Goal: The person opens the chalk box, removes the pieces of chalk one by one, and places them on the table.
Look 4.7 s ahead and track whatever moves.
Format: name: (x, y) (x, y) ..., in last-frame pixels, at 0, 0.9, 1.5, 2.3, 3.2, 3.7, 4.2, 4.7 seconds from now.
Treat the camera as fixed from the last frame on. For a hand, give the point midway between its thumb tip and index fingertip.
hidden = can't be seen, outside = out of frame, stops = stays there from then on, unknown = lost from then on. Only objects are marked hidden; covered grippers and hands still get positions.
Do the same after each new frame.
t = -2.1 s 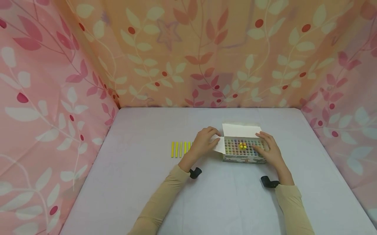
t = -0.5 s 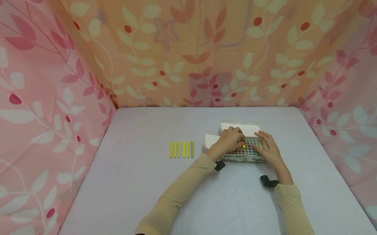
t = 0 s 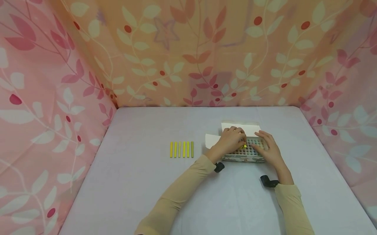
orange chalk stick: (244, 142) (245, 139) (233, 134) (204, 135) (174, 144) (167, 150) stops
left hand: (246, 144) (247, 136) (233, 130) (202, 129) (171, 137) (164, 141) stops

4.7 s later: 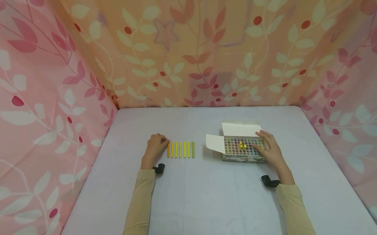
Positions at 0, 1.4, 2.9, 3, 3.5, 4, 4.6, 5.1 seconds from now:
left hand: (167, 142) (181, 139) (238, 146) (240, 147) (245, 147) (245, 147) (247, 143) (244, 139)

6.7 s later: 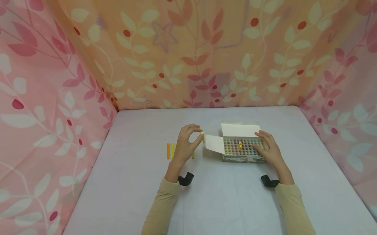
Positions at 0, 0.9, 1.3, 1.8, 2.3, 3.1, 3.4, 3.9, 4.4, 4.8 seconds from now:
yellow chalk stick: (203, 138) (176, 141) (165, 147) (163, 151) stops
left hand: (201, 134) (174, 138) (164, 141) (161, 143) (162, 143) (162, 144) (162, 143) (169, 138) (186, 139) (202, 140)

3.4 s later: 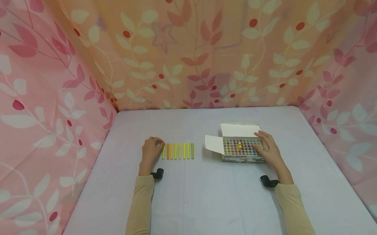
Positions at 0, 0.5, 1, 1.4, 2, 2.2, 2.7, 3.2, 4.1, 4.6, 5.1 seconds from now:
yellow chalk stick: (240, 144) (240, 144) (240, 144) (240, 144) (240, 144) (240, 144) (240, 144) (240, 144) (241, 141) (238, 140) (229, 138)
left hand: (162, 144) (168, 139) (186, 139) (201, 140) (223, 144) (230, 145) (238, 143) (241, 144) (241, 139) (238, 136) (229, 134)

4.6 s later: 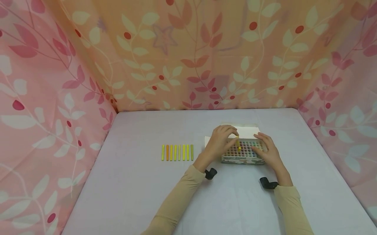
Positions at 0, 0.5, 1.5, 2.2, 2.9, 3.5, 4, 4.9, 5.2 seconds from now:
yellow chalk stick: (238, 141) (229, 139) (204, 138) (188, 139) (172, 142) (161, 149) (159, 153) stops
left hand: (238, 138) (229, 135) (203, 133) (186, 135) (170, 137) (159, 143) stops

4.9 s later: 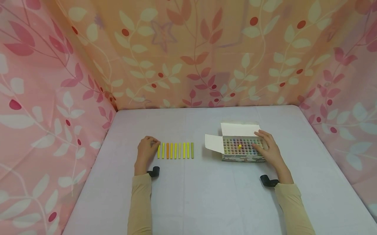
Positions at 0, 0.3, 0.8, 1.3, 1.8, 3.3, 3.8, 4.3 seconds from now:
left hand: (157, 143) (158, 144) (159, 142) (170, 138) (189, 138) (236, 146) (240, 147) (240, 146)

